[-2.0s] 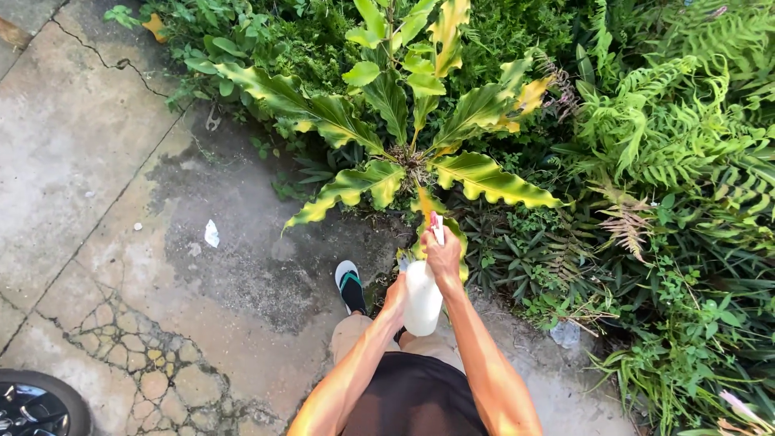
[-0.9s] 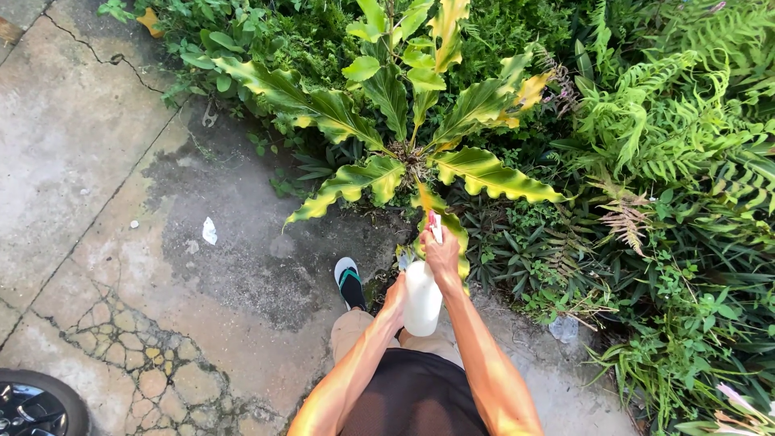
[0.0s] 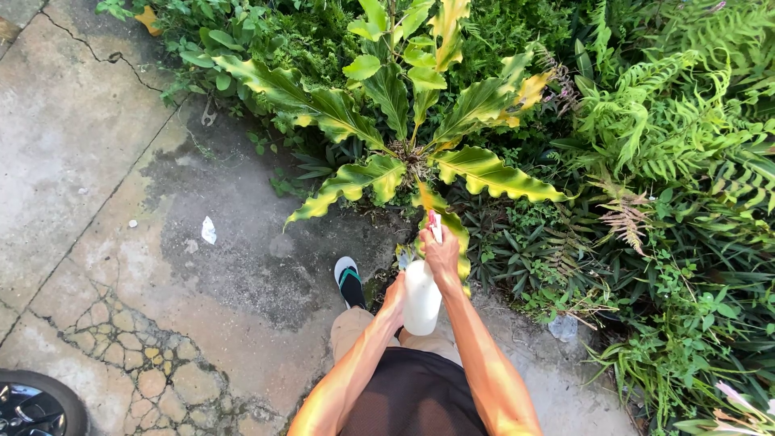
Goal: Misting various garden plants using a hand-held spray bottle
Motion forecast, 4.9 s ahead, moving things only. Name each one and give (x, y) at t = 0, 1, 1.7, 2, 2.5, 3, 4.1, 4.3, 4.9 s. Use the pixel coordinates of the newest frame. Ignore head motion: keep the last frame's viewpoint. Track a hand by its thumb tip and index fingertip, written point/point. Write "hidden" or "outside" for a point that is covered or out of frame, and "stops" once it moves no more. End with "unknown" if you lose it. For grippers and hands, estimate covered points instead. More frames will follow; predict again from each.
white spray bottle with pink nozzle: (423, 287) (422, 285) (393, 266) (374, 253) (377, 253) (423, 267) (424, 281) (421, 281) (430, 286)
left hand: (410, 271)/(412, 273) (408, 268)/(414, 276) (382, 246)/(389, 253) (365, 232)/(371, 241) (366, 232)/(373, 242) (414, 247)/(417, 256) (421, 257)/(419, 266) (422, 256)/(420, 266) (430, 261)/(428, 266)
right hand: (422, 231)/(422, 230) (423, 231)/(423, 229) (397, 215)/(396, 214) (381, 198)/(386, 193) (390, 203)/(392, 200) (444, 218)/(443, 215) (462, 235)/(463, 233) (463, 237)/(463, 235) (479, 244)/(474, 243)

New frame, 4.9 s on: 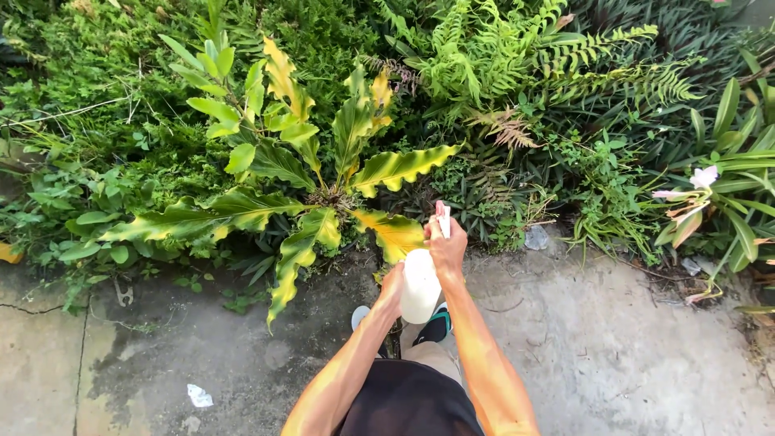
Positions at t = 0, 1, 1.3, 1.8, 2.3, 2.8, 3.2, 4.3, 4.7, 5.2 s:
white spray bottle with pink nozzle: (421, 277) (431, 275) (426, 276) (422, 275) (416, 278) (409, 281) (408, 280) (411, 287) (453, 297) (550, 314)
left hand: (407, 259)/(408, 266) (417, 254)/(417, 259) (412, 256)/(411, 264) (406, 257)/(404, 265) (398, 263)/(400, 269) (393, 265)/(395, 274) (391, 266)/(395, 273) (394, 271)/(397, 277) (435, 280)/(438, 285) (526, 292)/(524, 299)
right hand: (431, 219)/(427, 222) (443, 216)/(442, 214) (437, 222)/(433, 225) (430, 221)/(426, 223) (420, 223)/(418, 222) (408, 224)/(407, 224) (408, 224)/(406, 226) (410, 232)/(412, 226) (464, 243)/(469, 234) (576, 266)/(574, 266)

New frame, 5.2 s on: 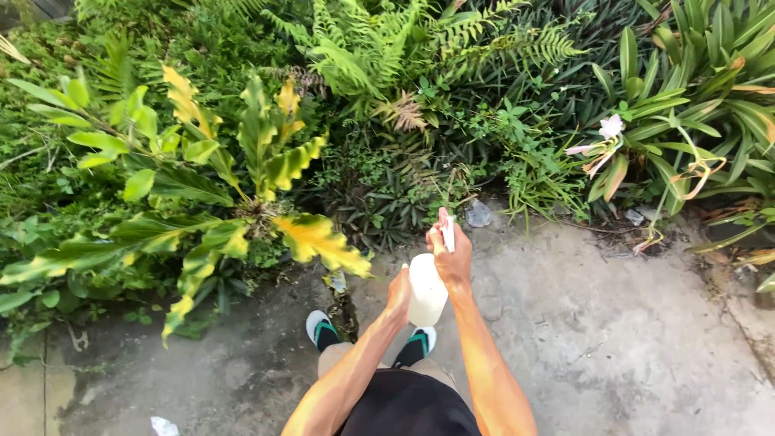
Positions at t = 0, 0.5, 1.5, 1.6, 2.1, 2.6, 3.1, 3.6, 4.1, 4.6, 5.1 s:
white spray bottle with pink nozzle: (427, 281) (465, 279) (437, 195) (436, 185) (466, 147) (476, 143) (452, 160) (438, 172) (443, 183) stops
left hand: (409, 265)/(417, 273) (442, 262)/(448, 274) (420, 183)/(430, 201) (419, 174)/(430, 192) (444, 140)/(456, 156) (451, 142)/(462, 155) (427, 158)/(438, 173) (416, 167)/(428, 182) (423, 180)/(435, 195) (425, 184)/(438, 199) (423, 175)/(433, 194)
right hand: (431, 229)/(430, 229) (469, 228)/(468, 228) (434, 141)/(432, 144) (431, 132)/(431, 130) (455, 87)/(454, 82) (460, 90)/(459, 88) (433, 105)/(433, 103) (415, 121)/(415, 119) (417, 137)/(416, 136) (418, 145)/(417, 145) (417, 141)/(416, 142)

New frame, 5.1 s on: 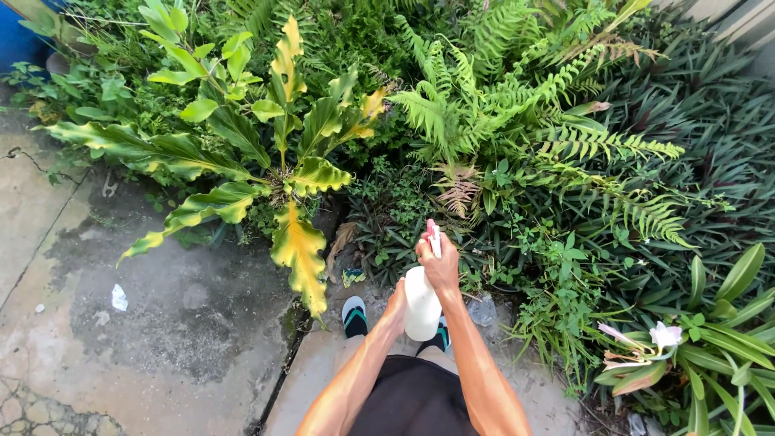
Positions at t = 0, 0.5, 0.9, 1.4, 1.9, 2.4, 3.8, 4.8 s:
white spray bottle with pink nozzle: (423, 294) (425, 291) (425, 289) (427, 290) (429, 299) (451, 287) (518, 234) (486, 241)
left hand: (411, 271)/(415, 289) (411, 271)/(418, 287) (411, 271)/(418, 288) (414, 271)/(421, 290) (414, 281)/(421, 299) (432, 271)/(434, 284) (520, 270)/(501, 221) (485, 272)/(473, 233)
right hand: (419, 242)/(419, 241) (425, 239)/(426, 236) (425, 238)/(424, 236) (429, 237)/(430, 235) (425, 246)/(428, 242) (467, 239)/(466, 230) (539, 175)/(543, 167) (509, 183)/(508, 186)

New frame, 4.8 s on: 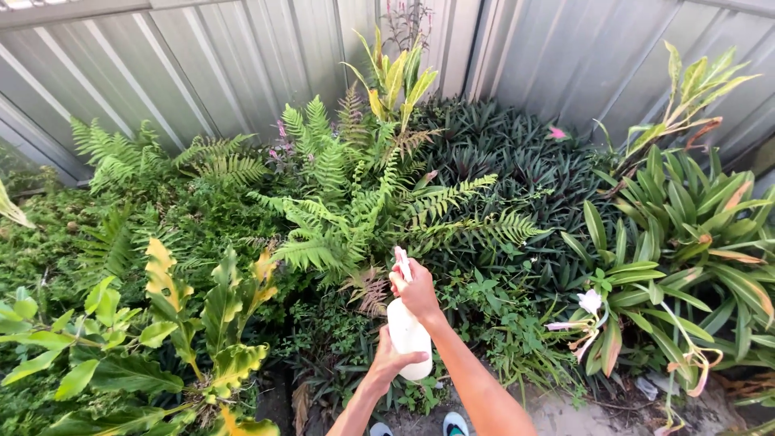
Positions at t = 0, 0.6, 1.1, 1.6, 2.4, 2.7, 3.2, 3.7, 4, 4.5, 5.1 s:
white spray bottle with pink nozzle: (408, 327) (454, 312) (465, 311) (436, 313) (434, 312) (449, 311) (463, 308) (448, 312) (433, 314) (428, 314) (427, 319)
left hand: (424, 353)/(398, 325) (475, 329)/(438, 306) (486, 323)/(446, 306) (457, 326)/(421, 309) (452, 323)/(416, 306) (468, 319)/(431, 305) (483, 317)/(443, 303) (467, 321)/(430, 305) (451, 323)/(417, 306) (447, 323)/(411, 307) (446, 329)/(411, 313)
right hand: (393, 273)/(394, 275) (434, 259)/(433, 261) (437, 261)/(436, 263) (414, 262)/(413, 262) (407, 257)/(404, 253) (419, 260)/(415, 252) (434, 256)/(431, 256) (415, 261)/(413, 254) (407, 262)/(407, 264) (400, 263)/(398, 262) (398, 269)/(400, 275)

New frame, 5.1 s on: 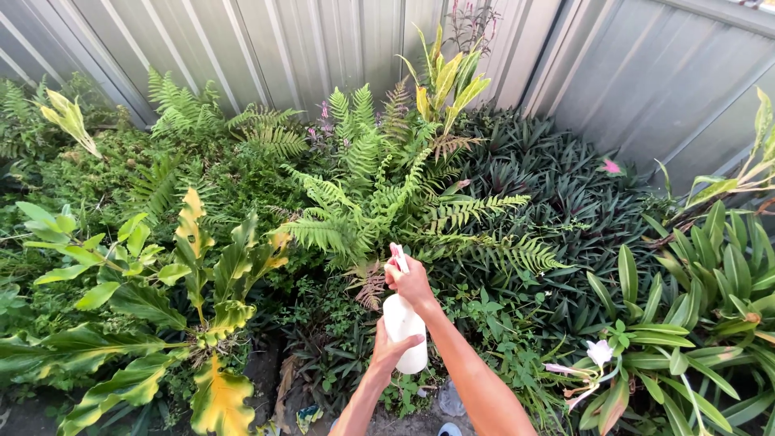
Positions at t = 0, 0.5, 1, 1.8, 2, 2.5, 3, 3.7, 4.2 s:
white spray bottle with pink nozzle: (404, 322) (403, 323) (402, 324) (400, 339) (398, 341) (406, 337) (409, 324) (414, 324) (421, 328)
left hand: (420, 337)/(393, 313) (420, 336)/(395, 314) (417, 338)/(392, 317) (416, 352)/(391, 334) (413, 355)/(387, 334) (422, 352)/(396, 332) (426, 340)/(399, 314) (430, 343)/(401, 313) (436, 347)/(407, 317)
right hand: (387, 266)/(387, 272) (384, 267)/(385, 267) (381, 269)/(381, 271) (377, 281)/(378, 286) (381, 286)/(380, 286) (390, 283)/(387, 281) (399, 273)/(398, 270) (406, 273)/(403, 278) (415, 274)/(413, 279)

